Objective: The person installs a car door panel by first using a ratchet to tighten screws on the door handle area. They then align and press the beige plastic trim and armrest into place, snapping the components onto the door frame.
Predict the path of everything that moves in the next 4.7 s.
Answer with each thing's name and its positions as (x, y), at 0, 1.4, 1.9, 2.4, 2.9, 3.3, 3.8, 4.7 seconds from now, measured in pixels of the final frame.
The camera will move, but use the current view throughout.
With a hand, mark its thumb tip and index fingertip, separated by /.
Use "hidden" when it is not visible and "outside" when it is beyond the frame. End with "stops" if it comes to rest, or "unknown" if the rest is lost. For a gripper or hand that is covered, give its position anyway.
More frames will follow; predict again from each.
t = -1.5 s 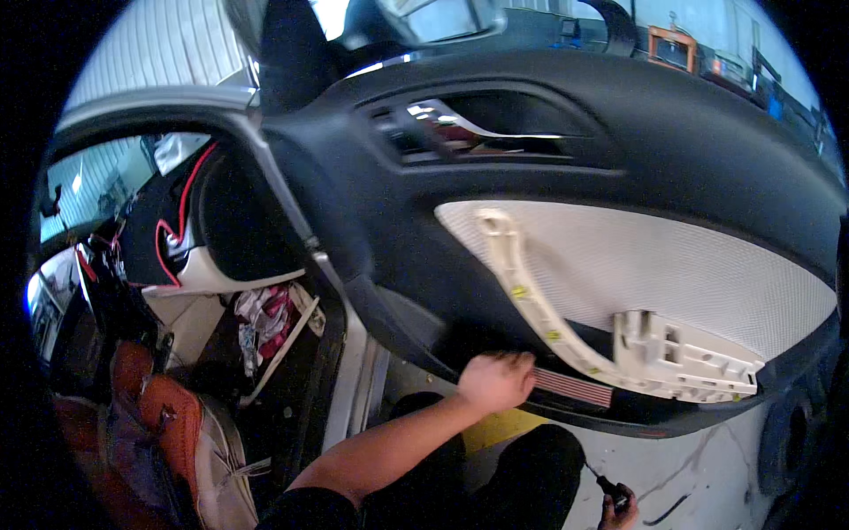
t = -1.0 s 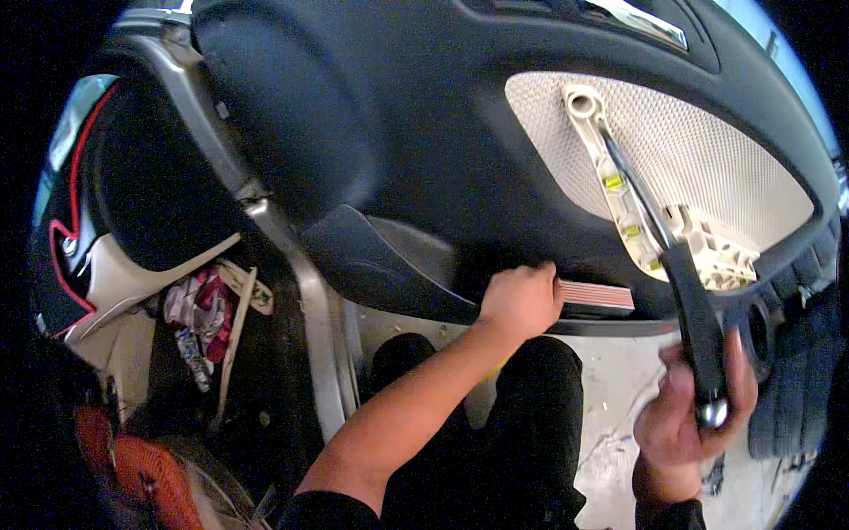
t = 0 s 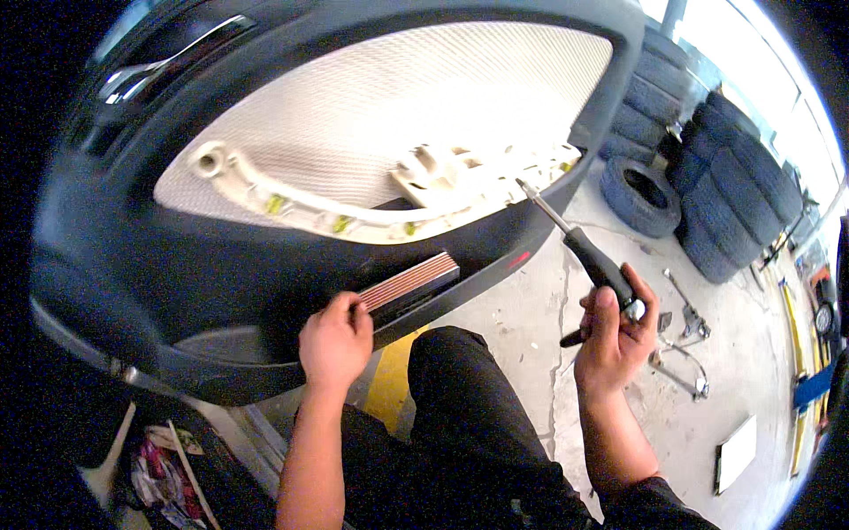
ratchet with black-grip extension: (597, 265) (557, 201) (561, 205) (584, 219) (490, 242) (475, 230) (486, 234) (449, 443)
left hand: (362, 307)/(356, 305) (361, 309)/(354, 308) (369, 309)/(363, 305) (367, 309)/(362, 307) (366, 309)/(361, 307) (370, 310)/(363, 306) (346, 326)/(344, 309) (242, 378)/(267, 357)
right hand: (605, 292)/(623, 269) (578, 226)/(572, 194) (552, 235)/(564, 185) (573, 238)/(591, 197) (483, 280)/(500, 222) (506, 271)/(482, 211) (469, 280)/(486, 224) (470, 483)/(455, 417)

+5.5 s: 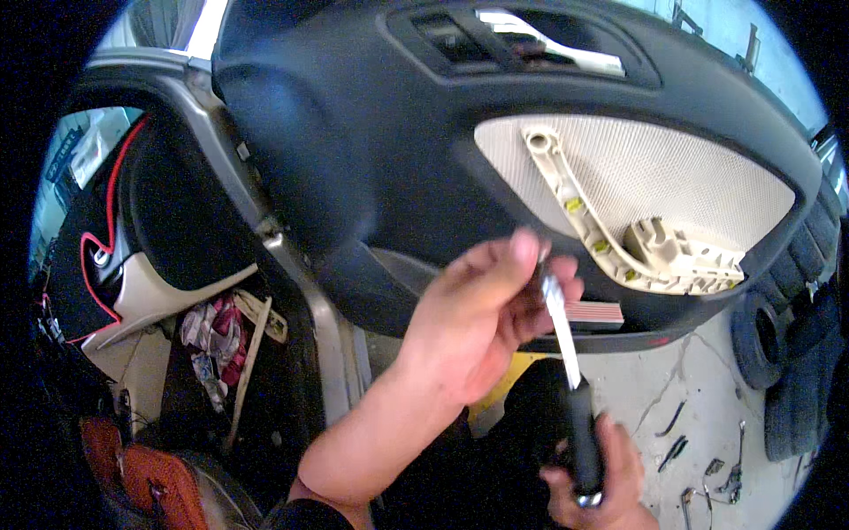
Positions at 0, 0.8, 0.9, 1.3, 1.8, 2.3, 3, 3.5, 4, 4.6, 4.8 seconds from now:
ratchet with black-grip extension: (580, 417) (582, 282) (581, 278) (579, 250) (578, 247) (600, 242) (605, 250) (594, 237) (609, 250) (575, 219) (587, 229)
small metal screw: (544, 260) (535, 149) (535, 145) (536, 142) hidden hidden hidden hidden hidden hidden hidden
left hand: (512, 240)/(539, 253) (545, 169)/(563, 163) (542, 168)/(559, 160) (537, 182)/(554, 180) (552, 209)/(586, 191) (580, 210)/(602, 190) (586, 204)/(611, 197) (587, 203)/(606, 211) (577, 195)/(601, 199) (555, 181)/(592, 183) (558, 184)/(590, 186)
right hand: (524, 476)/(580, 412) (544, 320)/(602, 256) (542, 316)/(598, 248) (547, 292)/(592, 215) (555, 280)/(626, 223) (554, 275)/(609, 249) (623, 321)/(650, 267) (610, 324)/(619, 264) (575, 316)/(611, 298) (584, 335)/(602, 268) (581, 309)/(617, 288)

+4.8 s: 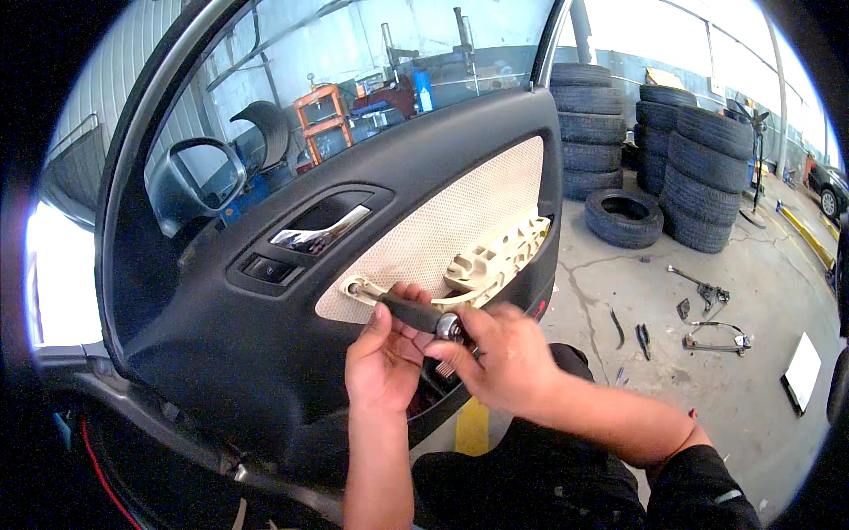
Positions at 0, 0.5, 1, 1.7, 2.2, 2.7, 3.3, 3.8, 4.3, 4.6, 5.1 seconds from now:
ratchet with black-grip extension: (413, 314) (410, 319) (413, 315) (410, 313) (402, 315) (400, 317) (416, 308) (403, 322) (393, 315) (390, 336) (383, 349)
left hand: (379, 305)/(397, 287) (384, 311)/(402, 290) (389, 300)/(403, 289) (405, 286)/(406, 278) (406, 284)/(406, 280) (406, 281)/(408, 279) (405, 278)/(409, 278) (405, 279)/(410, 278) (398, 292)/(401, 289) (407, 375)/(398, 339) (416, 356)/(362, 349)
right hand: (445, 355)/(455, 326) (432, 355)/(438, 311) (457, 357)/(434, 325) (435, 361)/(444, 311) (450, 345)/(441, 311) (464, 349)/(437, 336) (455, 336)/(445, 307) (457, 345)/(440, 325) (451, 361)/(431, 338) (436, 380)/(419, 341) (510, 273)/(508, 254)

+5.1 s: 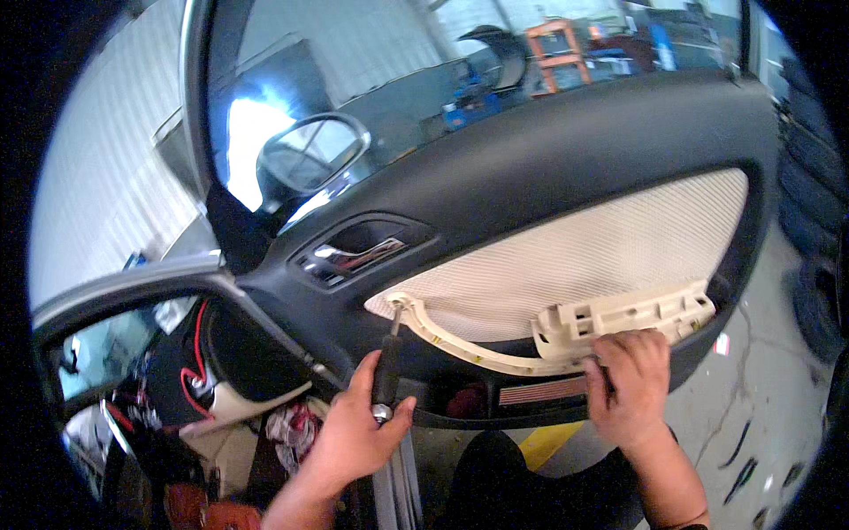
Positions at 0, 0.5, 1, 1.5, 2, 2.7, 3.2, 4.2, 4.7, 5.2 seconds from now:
ratchet with black-grip extension: (387, 371) (388, 376) (371, 373) (366, 370) (366, 368) (369, 370) (380, 371) (343, 490) (358, 469) hidden
left hand: (403, 396)/(378, 359) (402, 399)/(379, 380) (382, 392)/(360, 360) (360, 363)/(367, 366) (360, 361)/(375, 363) (351, 364)/(386, 364) (392, 387)/(374, 364) (355, 504)/(338, 497) (350, 475)/(342, 470) (327, 485)/(321, 479)
right hand: (590, 368)/(596, 347) (582, 323)/(591, 297) (584, 339)/(590, 309) (582, 345)/(590, 313) stops

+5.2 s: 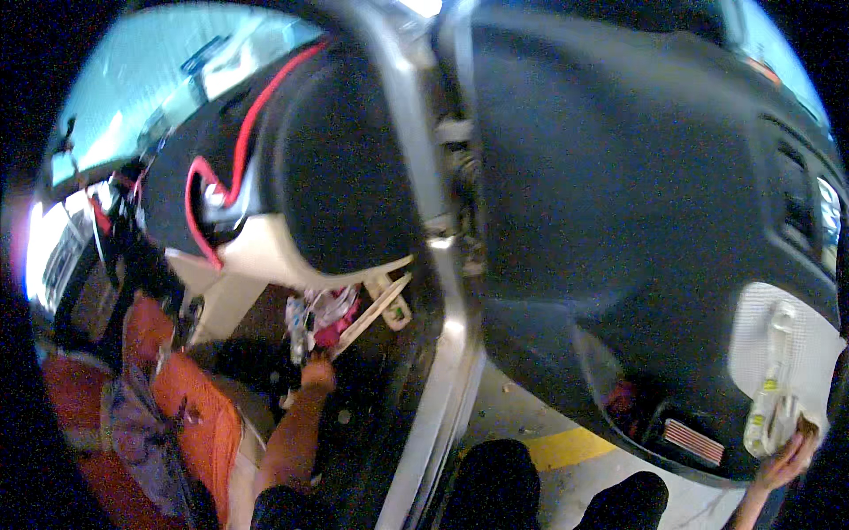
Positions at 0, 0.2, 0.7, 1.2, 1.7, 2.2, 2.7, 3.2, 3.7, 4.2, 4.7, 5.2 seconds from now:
curved beige handle trim cover: (352, 333) (348, 340) (329, 407) (573, 496) (664, 499) hidden hidden hidden (736, 416) (763, 430) hidden hidden
left hand: (326, 371)/(322, 360) (314, 382)/(310, 377) (262, 461)/(259, 438) (404, 517)/(414, 494) (532, 495)/(551, 479) outside/(643, 512) (703, 441)/(721, 416) (745, 436)/(733, 379) (749, 434)/(738, 379) (744, 406)/(729, 354) (709, 458)/(688, 404) (722, 458)/(701, 403)
right hand: (792, 443)/(802, 427) (785, 433)/(789, 424) (787, 417)/(791, 422) (792, 416)/(792, 420) (788, 471)/(796, 455) unknown

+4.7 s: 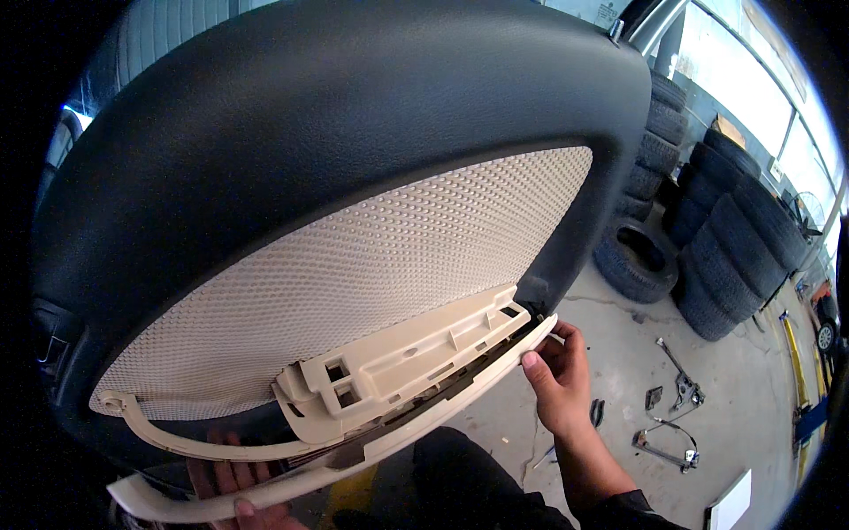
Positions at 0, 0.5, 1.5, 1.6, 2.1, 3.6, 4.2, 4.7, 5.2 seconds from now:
curved beige handle trim cover: (358, 457) (352, 458) (296, 459) (297, 463) (299, 458) (314, 445) (286, 444) (292, 438) (279, 441)
left hand: (231, 501)/(199, 464) (229, 500)/(195, 461) (230, 469)/(195, 426) (232, 470)/(196, 428) (244, 472)/(221, 434) (311, 451)/(256, 424) (327, 447)/(282, 423) (327, 442)/(288, 421) (282, 445)/(255, 412)
right hand: (523, 355)/(543, 324) (522, 354)/(545, 320) (481, 380)/(561, 305) (484, 378)/(561, 304) (490, 365)/(558, 299) (476, 409)/(481, 387) (391, 500)/(388, 472) (381, 523)/(397, 487) outside

